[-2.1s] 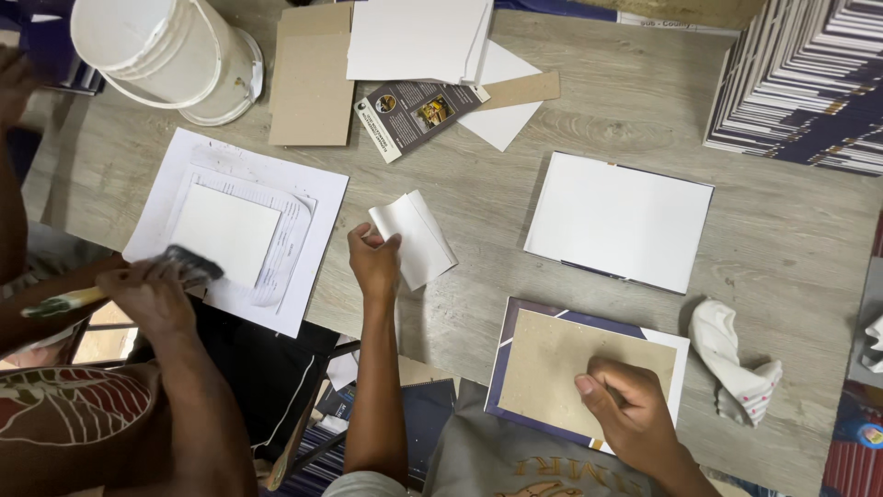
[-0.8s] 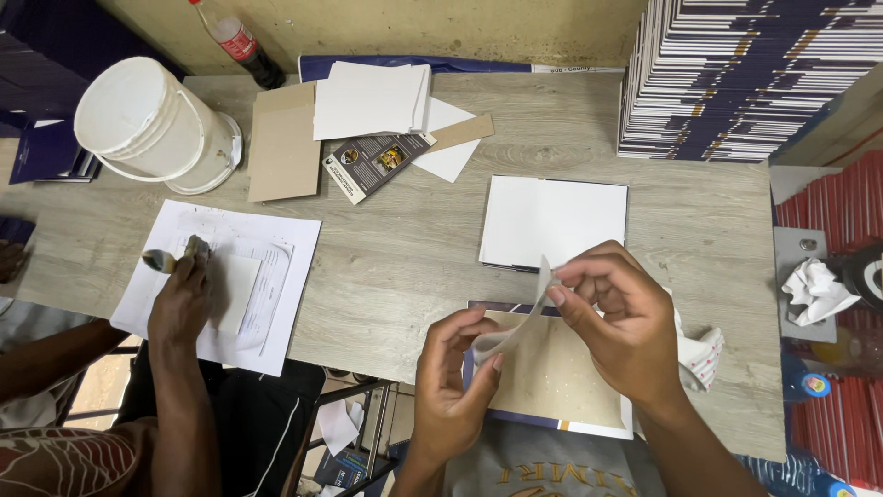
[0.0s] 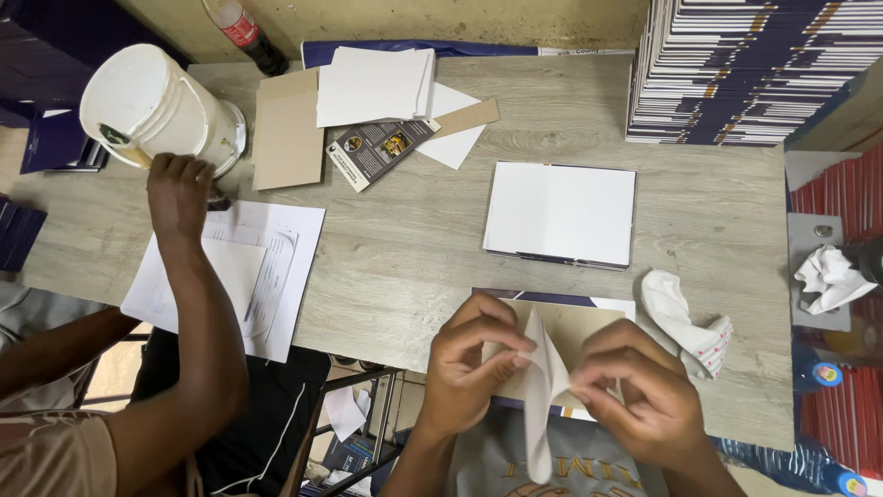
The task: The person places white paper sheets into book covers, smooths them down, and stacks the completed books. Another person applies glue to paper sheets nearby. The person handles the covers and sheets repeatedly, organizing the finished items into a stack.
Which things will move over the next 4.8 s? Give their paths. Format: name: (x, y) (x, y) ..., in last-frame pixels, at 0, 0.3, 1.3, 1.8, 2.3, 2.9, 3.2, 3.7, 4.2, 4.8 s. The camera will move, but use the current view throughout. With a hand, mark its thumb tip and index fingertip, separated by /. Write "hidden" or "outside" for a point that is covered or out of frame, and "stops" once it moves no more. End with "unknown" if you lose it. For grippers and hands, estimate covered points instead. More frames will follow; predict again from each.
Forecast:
white paper sheet: (542, 387) (572, 446) (563, 358) (564, 372) (567, 377) (570, 382) (565, 377) (563, 329) (558, 342) (556, 344)
navy printed book cover: (566, 348) (566, 348) (560, 301) (556, 315) (554, 321) (554, 326) (553, 320) (558, 325) (554, 341) (552, 343)
white wiping cloth: (684, 323) (684, 323) (684, 323) (684, 323) (684, 323) (684, 323) (684, 323) (684, 323) (684, 323) (653, 328)
left hand: (532, 362)/(530, 354) (466, 384)/(464, 381) (488, 316)/(471, 293) (475, 325)/(471, 304) (473, 329)/(475, 312) (470, 335)/(475, 315) (466, 324)/(481, 322) (481, 346)/(488, 353) (575, 346)/(536, 289) (629, 448)/(619, 358)
right hand: (577, 399)/(579, 390) (704, 481)/(693, 487) (647, 334)/(662, 316) (662, 338)/(662, 335) (674, 338)/(664, 341) (679, 338)/(666, 342) (668, 340)/(659, 331) (653, 381)/(645, 367) (629, 398)/(653, 438) (662, 337)/(664, 360)

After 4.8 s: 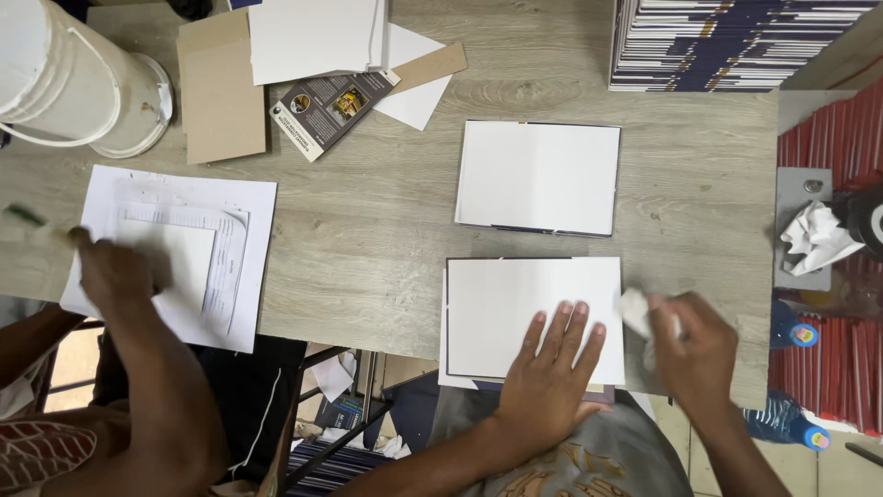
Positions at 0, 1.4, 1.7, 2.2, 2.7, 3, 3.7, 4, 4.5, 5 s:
white paper sheet: (535, 319) (535, 320) (536, 315) (530, 319) (531, 320) (561, 203) hidden hidden hidden hidden
navy printed book cover: (531, 318) (531, 319) (532, 314) (528, 318) (529, 321) (558, 196) (542, 188) (548, 189) (548, 197) (543, 242)
white wiping cloth: (642, 316) (588, 269) (519, 308) (575, 264) (627, 290) stops
small stack of paper-lined covers: (538, 178) (538, 178) (538, 178) (538, 178) (538, 178) (538, 178) (538, 178) (548, 184) (548, 183) (546, 228)
left hand: (611, 420)/(602, 332) (528, 311)/(489, 251) (488, 275)/(448, 247) (455, 262)/(465, 275) (451, 258)/(478, 263) (426, 186)/(459, 181) (494, 153)/(475, 166) (512, 146)/(495, 159) (491, 211)/(478, 185) (463, 222)/(452, 189)
right hand: (645, 306)/(646, 328) (606, 302)/(618, 306) (522, 388)/(522, 376) (585, 302)/(603, 301) (636, 313)/(639, 281) (655, 221)/(660, 215) (595, 184)/(618, 181) (595, 184)/(610, 178) (587, 214)/(618, 175) (605, 256)/(630, 220)

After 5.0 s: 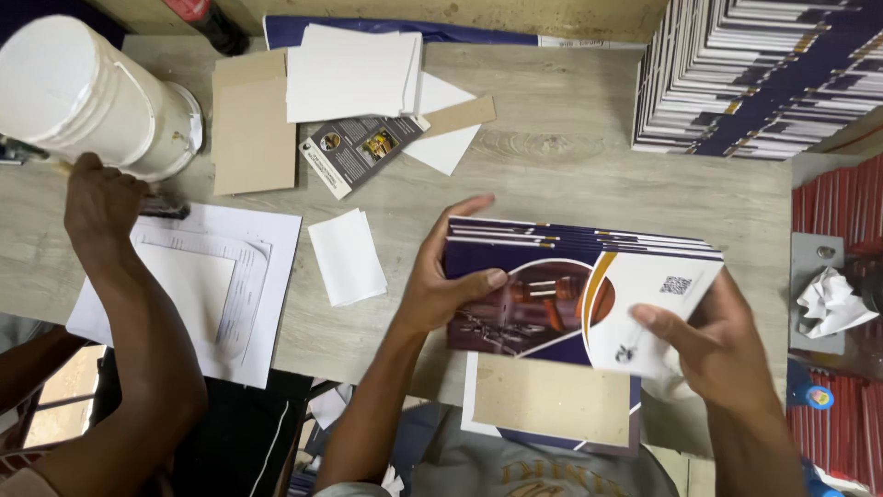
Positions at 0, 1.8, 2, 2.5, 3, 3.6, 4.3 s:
navy printed book cover: (579, 306) (386, 358) (459, 328) hidden hidden hidden hidden
small stack of paper-lined covers: (582, 293) (395, 354) (457, 325) (540, 328) (541, 340) (540, 330) (540, 292)
thick stack of unlined covers: (552, 396) (685, 420) (652, 427) (593, 441) (538, 407) (542, 398) (542, 381)
left hand: (508, 287)/(494, 251) (314, 359)/(312, 344) (404, 307)/(404, 301) (490, 336)/(506, 335) (456, 360)/(474, 325) (436, 371)/(463, 315) (465, 368)/(463, 306)
right hand: (639, 322)/(660, 287) outside/(729, 460) unknown

